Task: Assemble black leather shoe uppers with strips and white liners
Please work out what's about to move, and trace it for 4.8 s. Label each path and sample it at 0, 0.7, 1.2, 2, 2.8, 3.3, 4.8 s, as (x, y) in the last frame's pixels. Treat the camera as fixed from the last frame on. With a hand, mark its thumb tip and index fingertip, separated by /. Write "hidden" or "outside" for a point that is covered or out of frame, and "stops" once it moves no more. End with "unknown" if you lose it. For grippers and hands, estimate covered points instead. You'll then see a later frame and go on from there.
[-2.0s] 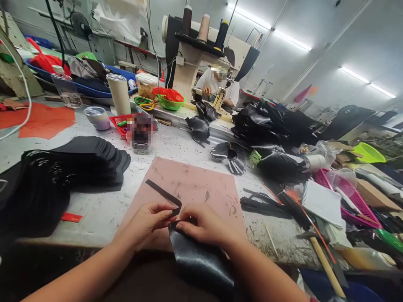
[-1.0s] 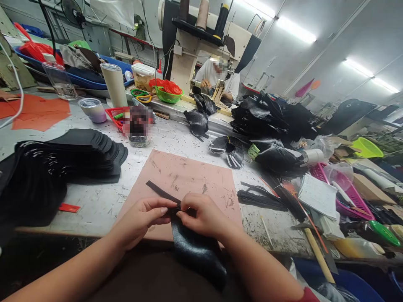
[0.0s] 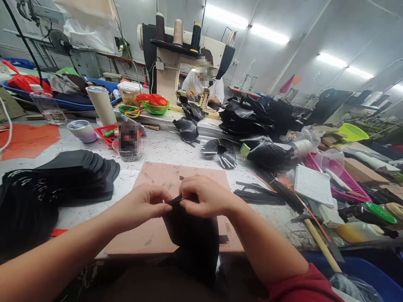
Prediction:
black leather shoe upper: (194, 237) (189, 241) (190, 245) (199, 236) (191, 244) (193, 247) (182, 244)
narrow black strip: (176, 200) (178, 205) (182, 208) (189, 202) (192, 205) (192, 207) (192, 193)
left hand: (173, 210)/(172, 212) (173, 216)/(171, 218) (178, 216)/(172, 217) (188, 207)/(180, 212) (189, 213)/(187, 213) (191, 217)/(188, 220) (191, 205)/(195, 206)
right hand: (184, 204)/(189, 205) (186, 208)/(187, 209) (187, 207)/(188, 211) (199, 202)/(203, 208) (203, 211)/(200, 211) (198, 220)/(200, 221) (198, 201)/(202, 203)

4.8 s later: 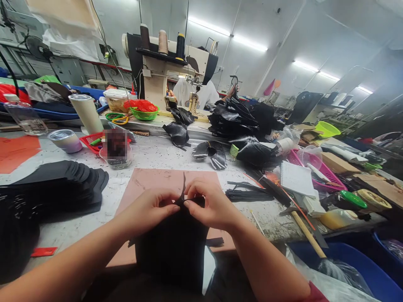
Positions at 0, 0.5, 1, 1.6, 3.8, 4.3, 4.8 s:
black leather shoe upper: (173, 247) (173, 247) (168, 246) (167, 245) (182, 194) (180, 117) (180, 117)
narrow black strip: (182, 196) (185, 194) (188, 191) (186, 194) (174, 148) hidden hidden
left hand: (181, 208)/(186, 209) (181, 208)/(186, 206) (184, 201)/(181, 206) (184, 205)/(184, 205) (128, 188)/(126, 161) unknown
right hand: (188, 204)/(192, 205) (188, 201)/(193, 203) (193, 200)/(196, 201) (193, 199)/(193, 200) (180, 192)/(177, 193) (182, 111)/(183, 110) (224, 227)/(217, 223)

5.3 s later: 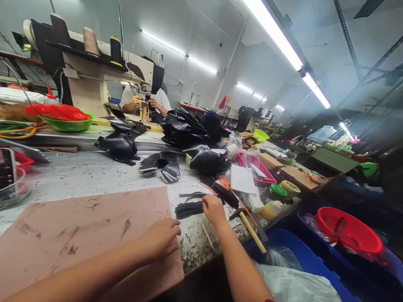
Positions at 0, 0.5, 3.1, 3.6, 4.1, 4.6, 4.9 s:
bundle of black strips: (192, 209) (213, 208) (205, 202) stops
white woven sack: (296, 285) hidden outside outside outside outside outside
left hand: (176, 245)/(180, 239) (201, 223)/(194, 218) unknown
right hand: (205, 203)/(202, 202) (237, 186)/(243, 180) outside outside outside outside outside

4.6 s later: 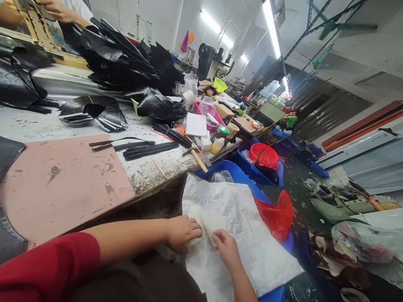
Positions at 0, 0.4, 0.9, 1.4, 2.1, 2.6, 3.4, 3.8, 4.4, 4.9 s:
black leather upper with white stripe: (8, 197) (8, 197) (8, 197) (8, 197) (8, 197) (20, 220) (15, 209) (15, 209) (15, 209) (32, 229)
white woven sack: (236, 235) (233, 240) (229, 247) (173, 198) stops
cream backing sheet of liners: (211, 225) (235, 215) (233, 213) (270, 175) outside outside outside outside outside outside
right hand: (212, 238)/(211, 239) (244, 218)/(245, 219) (247, 214)/(248, 213) (277, 179)/(276, 179) outside unknown

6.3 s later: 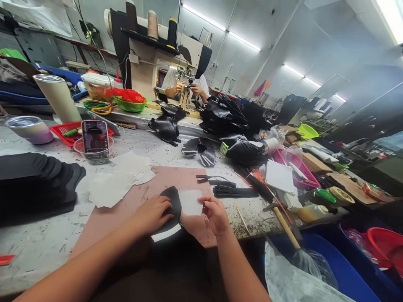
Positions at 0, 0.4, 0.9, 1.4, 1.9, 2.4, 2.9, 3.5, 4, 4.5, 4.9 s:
black leather upper with white stripe: (169, 228) (170, 236) (161, 217) (162, 218) (163, 217) (164, 217) (163, 215) (175, 198) (163, 186) stops
cream backing sheet of liners: (118, 179) (118, 179) (118, 179) (118, 179) (118, 179) (118, 179) (118, 179) (118, 179) (106, 183) stops
white liner piece: (191, 201) (182, 197) (161, 184) (162, 196) (160, 199) (161, 199) (162, 199) (177, 173) (180, 166) stops
left hand: (171, 213)/(172, 211) (167, 213)/(170, 215) (158, 186)/(153, 173) (155, 191)/(154, 188) (151, 193)/(152, 192) (152, 192)/(153, 192) (150, 195)/(154, 198) (120, 187)/(118, 184) (87, 213)/(94, 212) (97, 213)/(107, 209) (94, 214)/(106, 214)
right hand: (205, 203)/(200, 200) (194, 197)/(193, 193) (174, 211)/(174, 209) (174, 196)/(174, 199) (174, 196)/(174, 192) (174, 196)/(174, 193) (172, 195)/(165, 187) (180, 179)/(181, 174) (111, 210)/(112, 206) (114, 191)/(112, 192) (122, 182)/(119, 183)

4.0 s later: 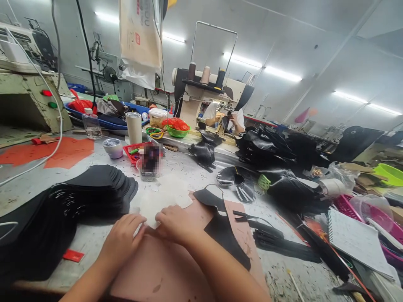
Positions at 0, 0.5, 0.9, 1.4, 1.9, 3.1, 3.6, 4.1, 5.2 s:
black leather upper with white stripe: (219, 218) (219, 218) (219, 218) (219, 218) (219, 218) (240, 232) (238, 233) (226, 224) (226, 224)
white liner piece: hidden (156, 212) (156, 205) (168, 191) (191, 222) (257, 286) (243, 290) (240, 273) (238, 274)
left hand: (143, 225)/(147, 224) (149, 226)/(156, 224) (148, 227)/(155, 229) (148, 207)/(149, 203) (173, 210)/(169, 221) (237, 274)/(233, 276) (247, 272)/(237, 272) (237, 256)/(233, 247) (234, 263)/(236, 254)
right hand: (160, 227)/(161, 222) (163, 207)/(160, 207) (169, 199)/(166, 199) (186, 182)/(186, 182) (214, 219)/(215, 223) outside/(270, 300) outside (252, 295)/(245, 293) outside/(252, 284)

